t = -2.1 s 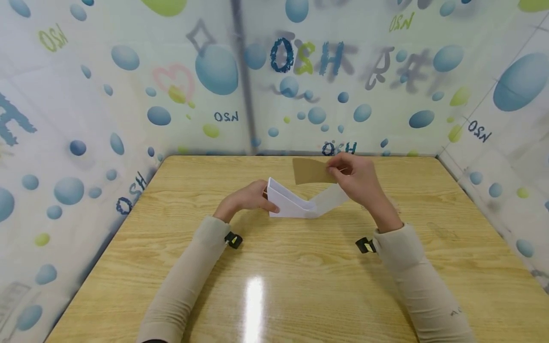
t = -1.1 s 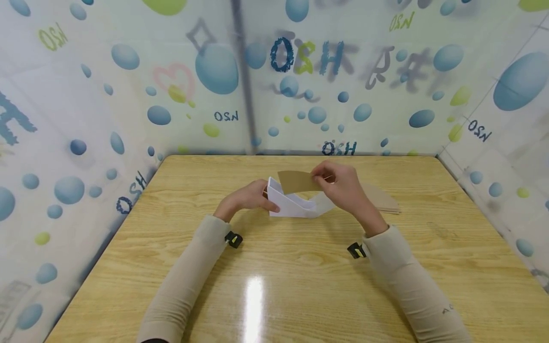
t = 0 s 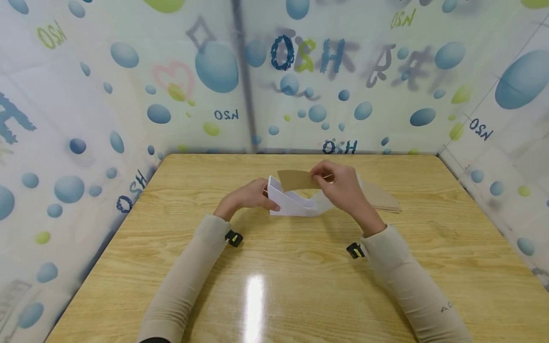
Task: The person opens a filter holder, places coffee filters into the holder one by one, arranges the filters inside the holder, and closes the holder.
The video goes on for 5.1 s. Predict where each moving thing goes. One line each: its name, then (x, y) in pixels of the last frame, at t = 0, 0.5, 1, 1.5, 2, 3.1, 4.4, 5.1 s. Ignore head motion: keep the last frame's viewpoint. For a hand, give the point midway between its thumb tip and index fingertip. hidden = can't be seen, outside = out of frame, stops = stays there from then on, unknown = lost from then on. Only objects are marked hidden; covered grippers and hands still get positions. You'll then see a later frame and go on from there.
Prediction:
brown paper coffee filter: (296, 179) (292, 183) (289, 186) (288, 185) (288, 185) (287, 188) stops
right hand: (308, 175) (303, 179) (299, 185) (297, 186) (296, 189) (294, 195) stops

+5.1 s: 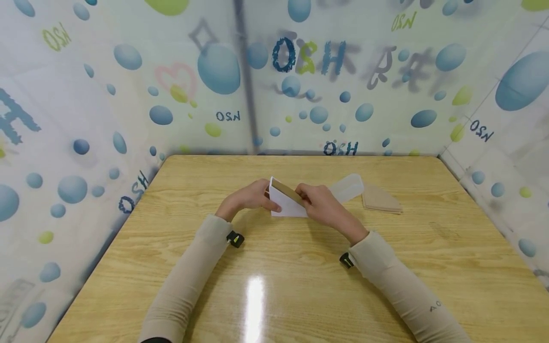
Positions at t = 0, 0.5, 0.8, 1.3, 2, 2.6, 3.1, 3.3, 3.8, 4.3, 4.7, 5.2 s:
right hand: (294, 199) (289, 203) (288, 205) (286, 206) (285, 207) (284, 200) (288, 195) (291, 191) (304, 179) (317, 170) (329, 163) (346, 156)

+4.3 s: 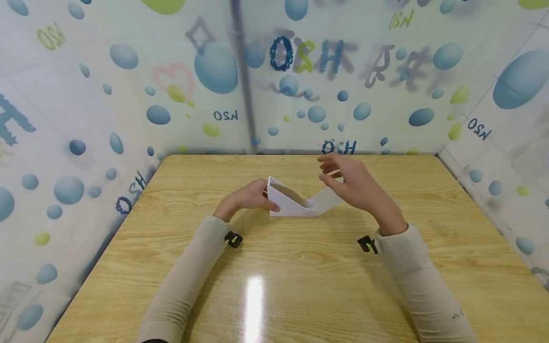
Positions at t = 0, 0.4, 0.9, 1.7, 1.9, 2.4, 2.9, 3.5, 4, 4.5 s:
right hand: (315, 169) (327, 163) (344, 155) (353, 164) (354, 166) (360, 176) (363, 186) (368, 187) (377, 193) (377, 193)

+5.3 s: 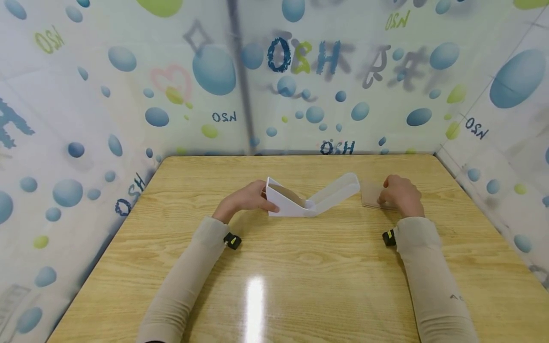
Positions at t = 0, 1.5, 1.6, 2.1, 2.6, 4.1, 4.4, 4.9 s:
brown paper coffee filter: (372, 194) (373, 194) (374, 193) (375, 193) (376, 190) (373, 163) (373, 158) (370, 153)
right hand: (379, 194) (380, 191) (382, 189) (384, 185) (385, 182) (382, 158) (384, 154) (382, 150)

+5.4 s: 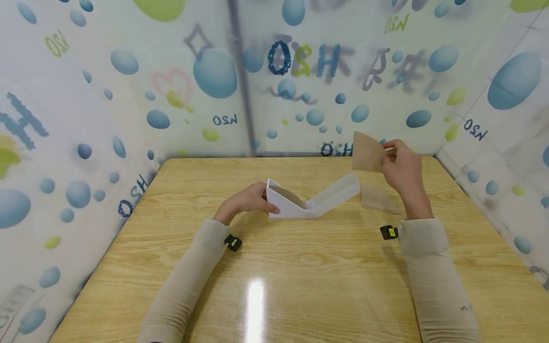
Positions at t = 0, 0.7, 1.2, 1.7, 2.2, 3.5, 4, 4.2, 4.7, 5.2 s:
brown paper coffee filter: (369, 153) (367, 152) (365, 151) (362, 151) (357, 151) (345, 154) (342, 155) (341, 156) (338, 157) (335, 159)
right hand: (380, 151) (379, 150) (376, 149) (372, 148) (368, 148) (357, 151) (353, 152) (352, 152) (349, 153) (346, 155)

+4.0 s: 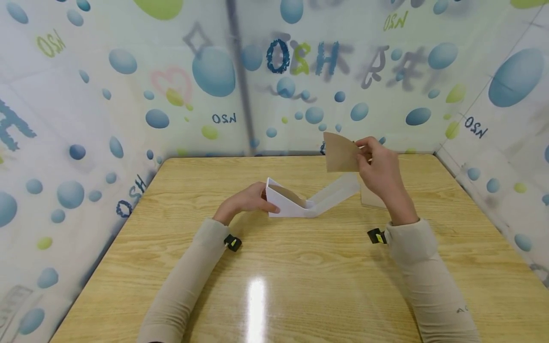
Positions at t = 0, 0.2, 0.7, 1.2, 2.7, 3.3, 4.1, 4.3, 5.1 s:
brown paper coffee filter: (341, 153) (340, 154) (337, 155) (334, 157) (325, 162) (323, 163) (319, 164) (317, 165) (313, 169)
right hand: (353, 150) (351, 151) (348, 152) (345, 153) (336, 157) (333, 158) (329, 160) (328, 162) (323, 164)

